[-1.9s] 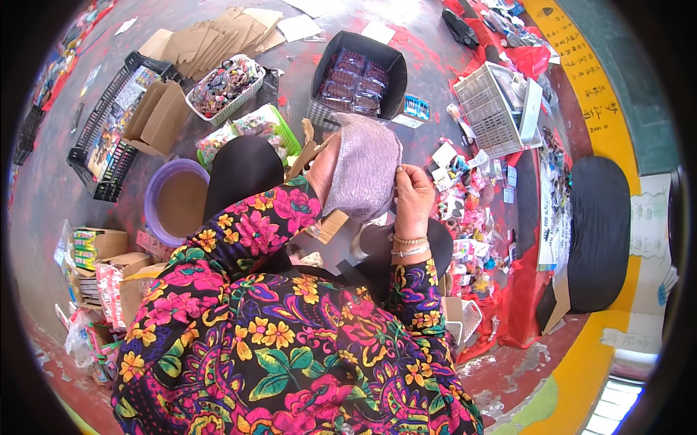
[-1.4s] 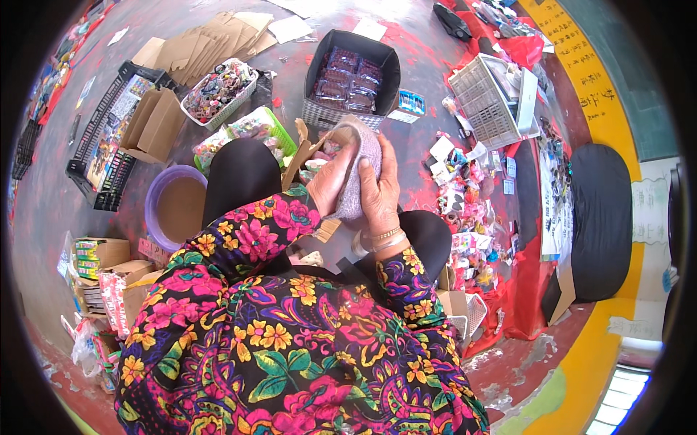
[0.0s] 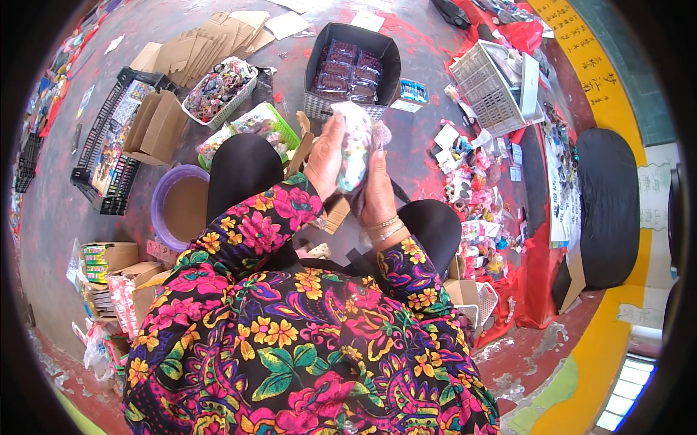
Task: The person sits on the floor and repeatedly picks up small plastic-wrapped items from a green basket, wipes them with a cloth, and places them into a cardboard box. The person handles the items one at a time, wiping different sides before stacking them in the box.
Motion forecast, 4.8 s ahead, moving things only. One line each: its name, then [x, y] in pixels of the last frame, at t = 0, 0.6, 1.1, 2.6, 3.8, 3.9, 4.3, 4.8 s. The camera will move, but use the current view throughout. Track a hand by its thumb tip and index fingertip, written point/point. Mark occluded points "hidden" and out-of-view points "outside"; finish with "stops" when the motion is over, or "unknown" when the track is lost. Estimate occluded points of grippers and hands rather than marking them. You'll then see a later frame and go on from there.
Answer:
mauve wiping cloth: [378, 139] [399, 154] [384, 145] [410, 150] [395, 202] [396, 203] [403, 204] [402, 210]
clear bag of colorful trinkets: [353, 145] [362, 137] [350, 124] [379, 160] [247, 163] [249, 166] [262, 167] [262, 167]
left hand: [336, 116]/[356, 114] [355, 124]/[366, 116] [361, 133]/[361, 116] [384, 165]/[390, 139] [244, 169]/[251, 168] [254, 168]/[262, 169] [277, 198]/[279, 201] [272, 201]/[263, 195]
right hand: [380, 147]/[360, 135] [427, 147]/[405, 128] [385, 149]/[389, 133] [418, 149]/[406, 137] [425, 176]/[416, 171] [427, 177]/[418, 172] [431, 177]/[420, 173] [427, 181]/[415, 180]

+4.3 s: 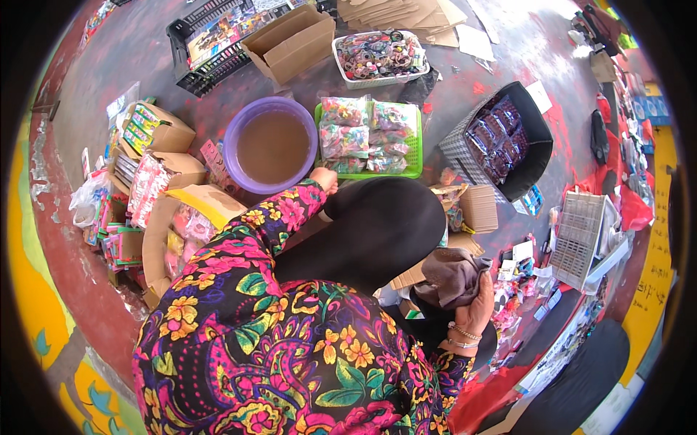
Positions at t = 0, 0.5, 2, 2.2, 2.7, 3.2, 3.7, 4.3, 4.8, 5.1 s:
mauve wiping cloth: [451, 276] [444, 279] [436, 286] [434, 286] [440, 289] [540, 313] [520, 308] [512, 304] [513, 290] [524, 284]
clear bag of colorful trinkets: [343, 140] [343, 140] [366, 164] [364, 163] [365, 164] [373, 165] [388, 168] stops
clear bag of colorful trinkets: hidden hidden hidden hidden hidden [439, 226] [439, 226] [424, 222] [421, 225] [450, 199]
left hand: [333, 175]/[333, 179] [329, 175]/[324, 163] [361, 175]/[375, 154] [366, 178]/[377, 151] [376, 180]/[381, 155] [369, 92]/[370, 86] [440, 207]/[446, 201] [410, 216]/[431, 207] [406, 216]/[427, 206] [439, 200]/[447, 190]
right hand: [488, 274]/[482, 264] [480, 272]/[472, 264] [465, 273]/[458, 265] [465, 275]/[458, 267] [473, 283]/[465, 272] [530, 329]/[549, 310] [531, 327]/[533, 307] [533, 282]/[537, 275] [535, 286]/[536, 277] [537, 295]/[536, 285]

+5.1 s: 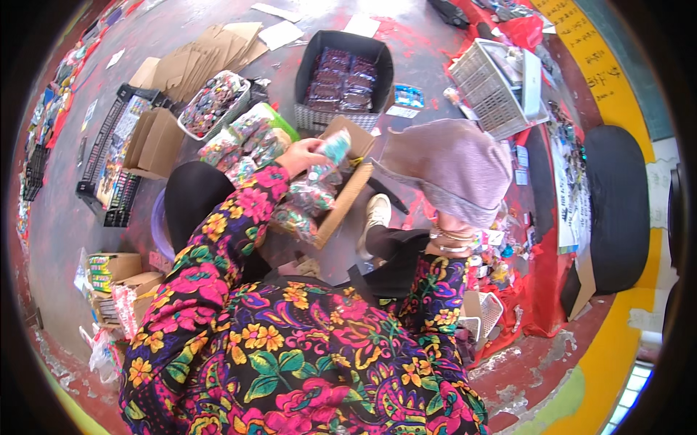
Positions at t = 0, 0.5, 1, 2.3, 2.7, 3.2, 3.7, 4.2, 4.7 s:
mauve wiping cloth: [452, 165] [437, 165] [396, 165] [355, 185] [352, 184] [389, 168] [362, 135] [317, 161] [378, 189]
clear bag of colorful trinkets: [331, 152] [337, 125] [363, 155] [321, 204] [319, 202] [341, 175] [339, 177] [297, 127] [307, 125]
left hand: [327, 161]/[330, 149] [321, 132]/[334, 124] [368, 162]/[373, 143] [350, 195]/[365, 172] [349, 195]/[362, 170] [345, 178]/[357, 156] [338, 143]/[351, 156] [289, 119]/[314, 124] [281, 108]/[311, 109]
right hand: [474, 163]/[466, 156] [456, 154]/[444, 146] [384, 144]/[384, 136] [378, 154]/[367, 157] [382, 152]/[366, 160] [435, 155]/[414, 153] [367, 148]/[365, 133] [299, 204]/[299, 187] [436, 161]/[406, 142]

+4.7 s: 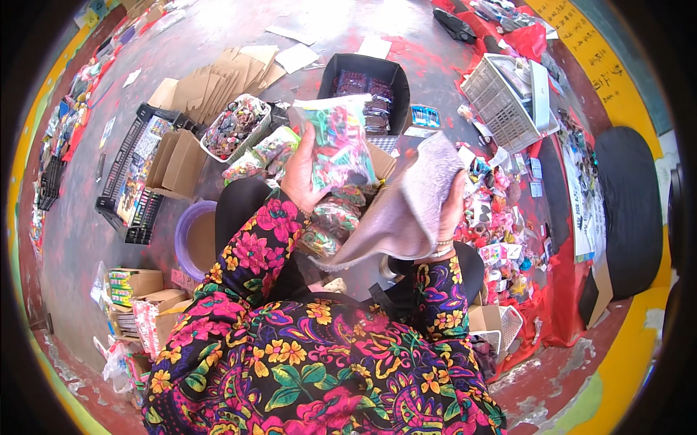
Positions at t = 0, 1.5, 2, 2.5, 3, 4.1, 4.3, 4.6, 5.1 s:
mauve wiping cloth: [408, 201] [431, 169] [389, 152] [424, 166] [346, 167] [403, 185] [402, 186] [413, 182] [403, 176]
clear bag of colorful trinkets: [338, 141] [362, 179] [363, 197] [362, 180] [344, 143] [352, 166] [357, 172] [363, 177] [344, 167]
left hand: [311, 125]/[340, 125] [346, 147]/[374, 155] [362, 186]/[375, 162] [351, 167]/[368, 150] [331, 148]/[349, 146] [324, 143]/[356, 141] [332, 149]/[366, 150] [340, 151]/[376, 154] [321, 141]/[350, 138]
right hand: [464, 171]/[434, 154] [462, 168]/[442, 151] [394, 166]/[388, 166] [440, 160]/[418, 163] [341, 203]/[337, 181] [437, 163]/[410, 150] [429, 162]/[410, 153] [437, 162]/[414, 148] [442, 164]/[422, 146]

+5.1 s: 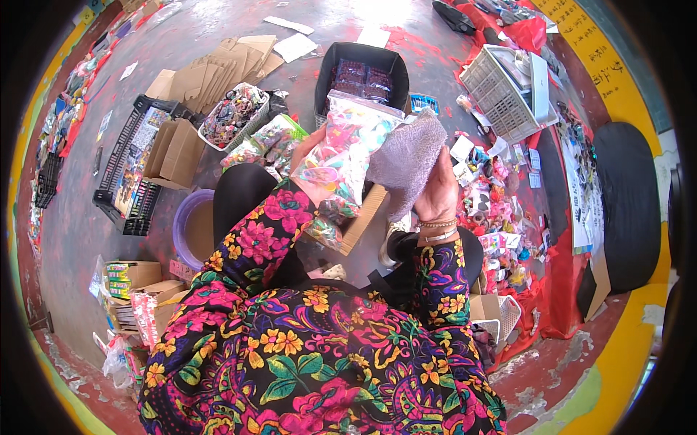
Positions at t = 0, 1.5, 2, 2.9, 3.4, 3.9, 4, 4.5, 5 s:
mauve wiping cloth: [406, 160] [415, 168] [401, 181] [420, 169] [409, 180] [398, 179] [391, 179] [420, 208] [404, 218]
clear bag of colorful trinkets: [346, 150] [351, 144] [359, 139] [372, 173] [365, 164] [360, 160] [356, 156] [211, 123] [243, 159]
left hand: [322, 123]/[352, 120] [317, 115]/[358, 109] [345, 126]/[362, 112] [380, 183]/[376, 157] [368, 167]/[367, 146] [367, 164]/[366, 141] [359, 160]/[358, 137] [212, 120]/[209, 112] [250, 176]/[239, 160]
right hand: [446, 148]/[425, 129] [415, 159]/[415, 143] [421, 150]/[396, 134] [419, 154]/[409, 143] [421, 143]/[403, 139] [386, 152]/[386, 148] [377, 156]/[380, 149] [440, 182]/[429, 175] [418, 191]/[403, 194]

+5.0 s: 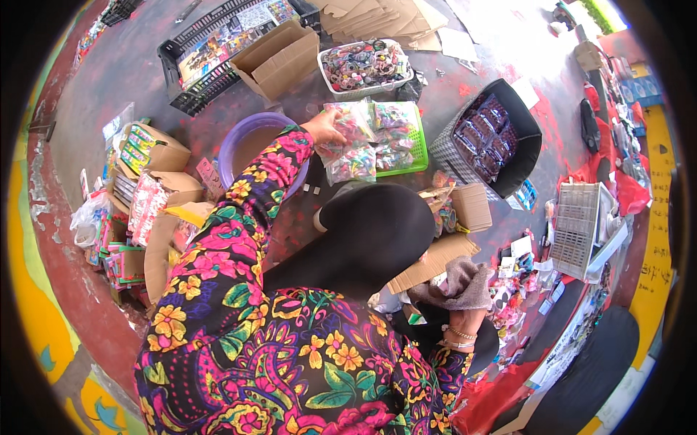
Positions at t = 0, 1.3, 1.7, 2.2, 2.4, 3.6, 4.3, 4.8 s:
mauve wiping cloth: [457, 285] [451, 299] [449, 294] [450, 296] [450, 295] [478, 304] [465, 301] [475, 298]
clear bag of colorful trinkets: [348, 122] [350, 127] [348, 134] [351, 138] [353, 139] hidden [405, 153] [405, 153]
clear bag of colorful trinkets: [406, 223] [406, 223] [406, 223] [406, 223] [406, 223] [406, 223] [401, 228] [438, 205]
left hand: [345, 142]/[342, 119] [341, 119]/[336, 125] [338, 124]/[325, 126] [362, 137]/[352, 120] [365, 149]/[362, 131] [471, 142]/[472, 135] [397, 228]/[417, 221] [441, 212]/[449, 205]
right hand: [485, 273]/[471, 265] [476, 282]/[459, 279] [472, 274]/[453, 273] [468, 276]/[450, 274] [467, 276]/[449, 275] [474, 294]/[487, 289] [459, 285]/[466, 283] [468, 285]/[472, 283]

